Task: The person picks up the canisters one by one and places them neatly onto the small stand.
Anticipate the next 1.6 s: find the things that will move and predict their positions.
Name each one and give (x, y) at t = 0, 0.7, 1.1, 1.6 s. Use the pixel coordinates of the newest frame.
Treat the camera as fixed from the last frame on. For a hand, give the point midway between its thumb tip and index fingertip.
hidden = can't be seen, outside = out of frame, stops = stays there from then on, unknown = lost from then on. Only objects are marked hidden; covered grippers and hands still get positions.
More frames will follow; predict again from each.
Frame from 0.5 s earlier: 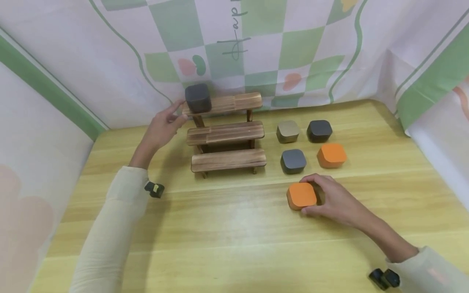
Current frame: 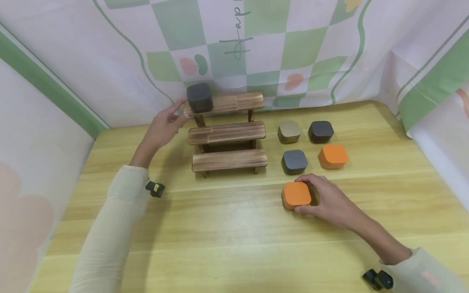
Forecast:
orange square canister: (296, 195) (287, 193) (281, 190) (277, 179)
right hand: (304, 194) (295, 192) (289, 188) (285, 179)

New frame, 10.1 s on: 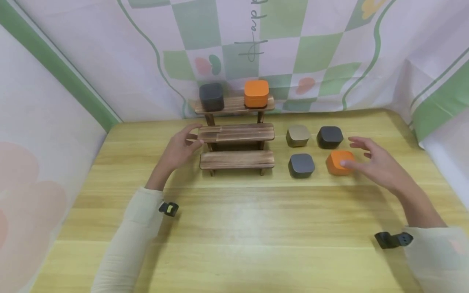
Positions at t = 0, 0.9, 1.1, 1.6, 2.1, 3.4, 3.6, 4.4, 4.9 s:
orange square canister: (341, 163) (341, 163) (341, 163) (341, 162) (343, 160) (334, 157) (332, 157) (319, 155) (309, 151)
right hand: (354, 148) (356, 160) (353, 161) (350, 161) (351, 158) (343, 157) (343, 156) (329, 154) (319, 150)

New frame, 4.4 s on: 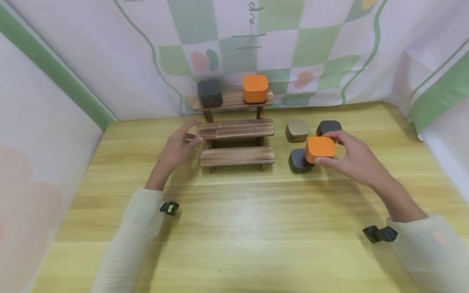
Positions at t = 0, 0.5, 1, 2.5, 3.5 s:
orange square canister: (320, 150) (310, 146) (302, 143) (281, 136) (262, 133)
right hand: (330, 149) (320, 145) (310, 141) (290, 135) (270, 131)

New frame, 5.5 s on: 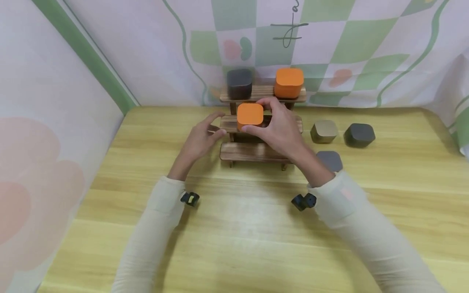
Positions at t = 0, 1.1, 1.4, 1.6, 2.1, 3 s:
orange square canister: (250, 117) (241, 118) stops
right hand: (260, 116) (250, 116) (250, 116) (251, 116) (252, 117) (270, 120)

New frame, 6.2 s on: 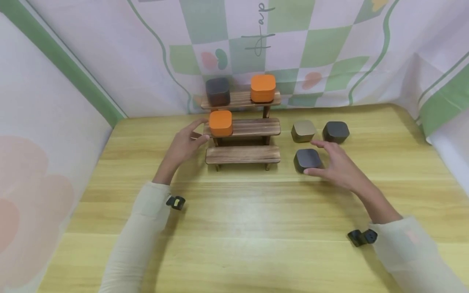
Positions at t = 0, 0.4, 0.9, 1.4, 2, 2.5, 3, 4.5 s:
dark gray square canister: (308, 160) (308, 160) (308, 160) (308, 160) (305, 160) (304, 153) (302, 147) (296, 133)
right hand: (318, 156) (324, 158) (322, 159) (315, 158) (312, 159) (312, 152) (308, 147) (303, 133)

